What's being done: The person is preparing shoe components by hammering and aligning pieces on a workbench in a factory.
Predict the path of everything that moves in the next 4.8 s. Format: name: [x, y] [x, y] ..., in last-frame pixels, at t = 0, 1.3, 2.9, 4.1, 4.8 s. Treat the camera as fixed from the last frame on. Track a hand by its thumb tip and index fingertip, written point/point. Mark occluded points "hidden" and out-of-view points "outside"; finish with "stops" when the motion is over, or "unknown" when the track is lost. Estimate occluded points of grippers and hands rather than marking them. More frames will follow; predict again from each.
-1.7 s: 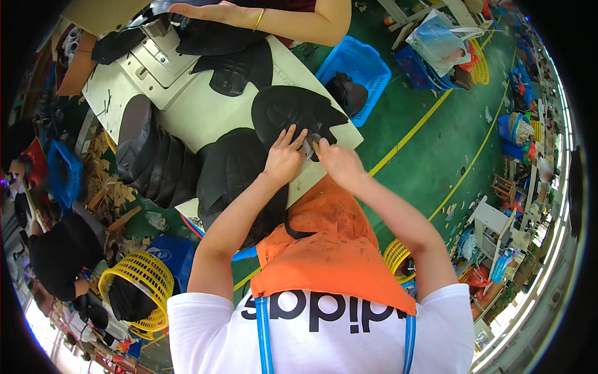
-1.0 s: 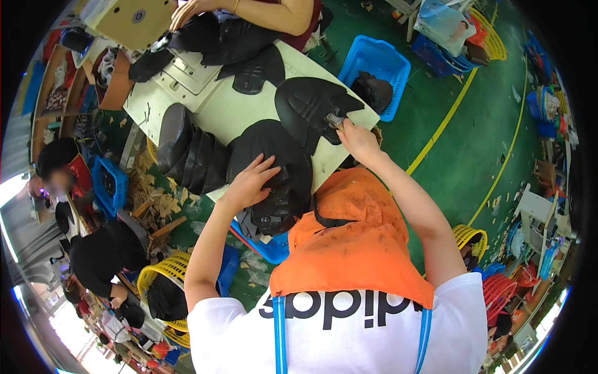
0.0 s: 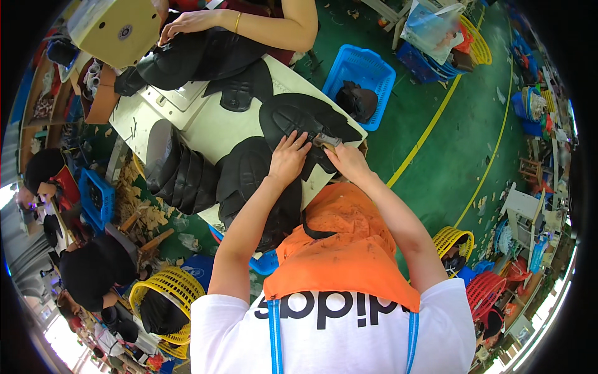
wooden-handled hammer: [330, 146] [344, 156] [333, 149] [328, 139] [337, 151]
black shoe upper: [297, 122] [312, 138] hidden hidden hidden
black shoe upper: [248, 168] [261, 170] [301, 133] [295, 130] [310, 138]
black shoe upper: hidden hidden [256, 165] [256, 165] [236, 122]
left hand: [303, 156]/[310, 144] [245, 201]/[251, 178] [311, 164]/[317, 152] [306, 166]/[313, 148] [225, 143]/[224, 127]
right hand: [326, 153]/[335, 148] [340, 162]/[348, 155] [335, 154]/[341, 145] [331, 145]/[338, 137] [334, 157]/[344, 152]

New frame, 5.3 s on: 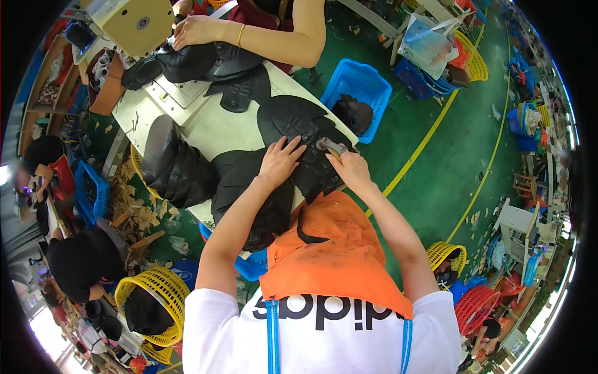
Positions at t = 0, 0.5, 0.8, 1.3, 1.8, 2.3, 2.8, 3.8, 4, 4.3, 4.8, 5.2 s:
wooden-handled hammer: [334, 152] [325, 147] [316, 145] [375, 185] [351, 177] [356, 153] [296, 133] [325, 151] [326, 152] [324, 157] [316, 148] [321, 152]
black shoe upper: [293, 126] [296, 126] [293, 125] [290, 125] [308, 141] [281, 116] hidden hidden hidden hidden hidden hidden
black shoe upper: [246, 182] [246, 182] [246, 182] [246, 182] [246, 182] [257, 179] [254, 178] [296, 127] [296, 126] [294, 126] [292, 125] [295, 129]
left hand: [296, 162]/[303, 145] [305, 164]/[310, 152] [306, 161]/[310, 150] [301, 158]/[306, 135] [313, 173]/[323, 160] [248, 218]/[257, 190] [241, 204]/[252, 191] [298, 164]/[305, 149] [302, 164]/[307, 153] [304, 164]/[309, 154] [288, 185]/[295, 159] [240, 211]/[246, 200]
right hand: [328, 156]/[340, 153] [320, 151]/[330, 151] [318, 149]/[326, 146] [378, 169]/[373, 171] [358, 165]/[353, 162] [350, 142]/[353, 141] [301, 135]/[300, 123] [321, 156]/[329, 151] [321, 158]/[330, 154] [322, 161]/[330, 158] [321, 154]/[326, 148] [323, 157]/[330, 150]

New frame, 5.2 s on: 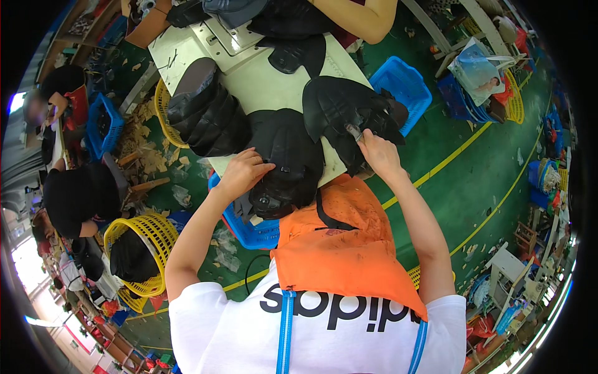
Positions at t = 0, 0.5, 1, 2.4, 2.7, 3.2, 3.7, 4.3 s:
wooden-handled hammer: [359, 137] [359, 137] [309, 167] [362, 116] [362, 124] [354, 112] [362, 125] [360, 123]
black shoe upper: [285, 147] [288, 136] [284, 145] [325, 104] stops
left hand: [263, 175]/[272, 165] [263, 140]/[265, 135] [257, 138]/[257, 134] [331, 139]/[340, 127] [331, 137]/[338, 125] [332, 139]/[338, 126] [335, 121]/[339, 108] [306, 162]/[314, 124]
right hand: [359, 144]/[368, 138] [358, 143]/[368, 140] [308, 175]/[311, 166] [359, 123]/[366, 115] [358, 130]/[366, 126] [354, 118]/[363, 111] [356, 131]/[365, 127] [358, 130]/[367, 128]

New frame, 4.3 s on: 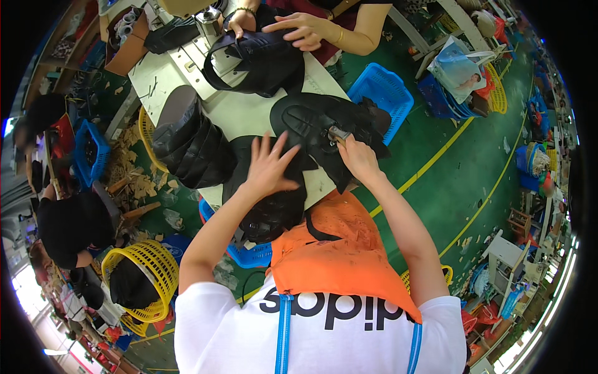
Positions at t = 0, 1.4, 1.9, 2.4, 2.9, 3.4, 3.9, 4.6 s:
wooden-handled hammer: [341, 139] [342, 138] [336, 132] [340, 120] [338, 125] [344, 127] [352, 182] [359, 192]
black shoe upper: [265, 169] [297, 118] stops
black shoe upper: hidden [257, 174] [257, 174] [257, 174] [257, 174] [257, 174] [269, 174] [317, 147]
left hand: [291, 184]/[295, 146] [307, 149]/[313, 133] [317, 152]/[320, 140] [313, 136]/[316, 120] [317, 132]/[316, 121] [296, 166]/[294, 136] [262, 193]/[262, 183] [311, 189]/[320, 173]
right hand: [339, 146]/[348, 143] [339, 143]/[348, 138] [333, 138]/[344, 135] [336, 130]/[345, 124] [337, 132]/[345, 127] [338, 132]/[348, 128] [345, 186]/[349, 180] [351, 195]/[354, 188]

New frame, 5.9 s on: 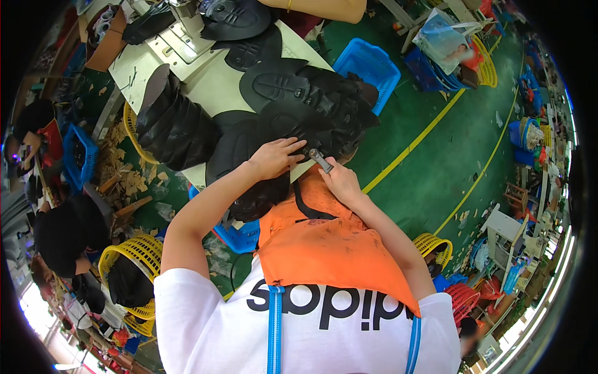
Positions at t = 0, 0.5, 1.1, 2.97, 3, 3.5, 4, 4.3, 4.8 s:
wooden-handled hammer: [323, 164] [324, 169] [313, 163] [313, 149] [312, 147] [310, 144] [308, 144] [308, 143] [318, 142]
black shoe upper: [294, 126] [291, 127] [291, 129] [284, 119] [283, 118] [283, 120] [283, 120] [283, 120] hidden
black shoe upper: [236, 152] [236, 152] [236, 152] [236, 152] [236, 152] [253, 159] [250, 155] [254, 166] [274, 118]
left hand: [291, 168]/[304, 157] [292, 170]/[304, 160] [283, 182]/[295, 165] [293, 161]/[299, 152] [293, 161]/[298, 152] [244, 190]/[253, 167] [245, 200]/[255, 175] [218, 181]/[234, 162] [280, 153]/[286, 132]
right hand: [323, 171]/[329, 164] [319, 174]/[326, 170] [314, 172]/[320, 171] [317, 151]/[324, 148] [316, 151]/[323, 148] [314, 149]/[320, 145] [313, 150]/[319, 146] [312, 150]/[318, 144] [317, 149]/[327, 144]

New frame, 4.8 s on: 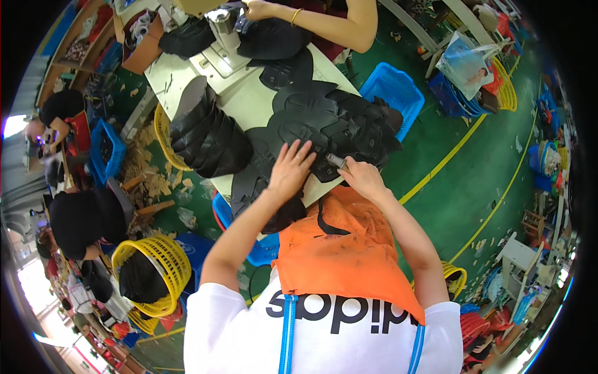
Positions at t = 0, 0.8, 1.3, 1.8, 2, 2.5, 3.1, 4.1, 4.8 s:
wooden-handled hammer: [341, 165] [340, 152] [344, 159] [330, 164] [322, 166] [381, 166] [377, 168] [354, 168] [351, 187]
black shoe upper: [302, 138] [304, 132] [303, 131] [304, 131] [301, 133] [300, 136] [295, 92] [301, 100] [301, 100]
black shoe upper: [254, 178] [254, 178] [254, 178] [254, 178] [254, 178] [254, 178] [254, 178] [272, 163] [302, 160]
left hand: [305, 172]/[312, 153] [309, 173]/[318, 162] [308, 171]/[318, 159] [306, 170]/[316, 158] [306, 173]/[311, 160] [316, 180]/[317, 149] [303, 129]/[311, 101] [277, 194]/[278, 172] [310, 195]/[322, 181]
right hand: [340, 171]/[349, 167] [342, 150]/[347, 145] [343, 161]/[350, 157] [329, 167]/[339, 166] [326, 169]/[334, 167] [391, 152]/[386, 150] [391, 155]/[386, 153] [348, 173]/[352, 174] [347, 190]/[352, 184]

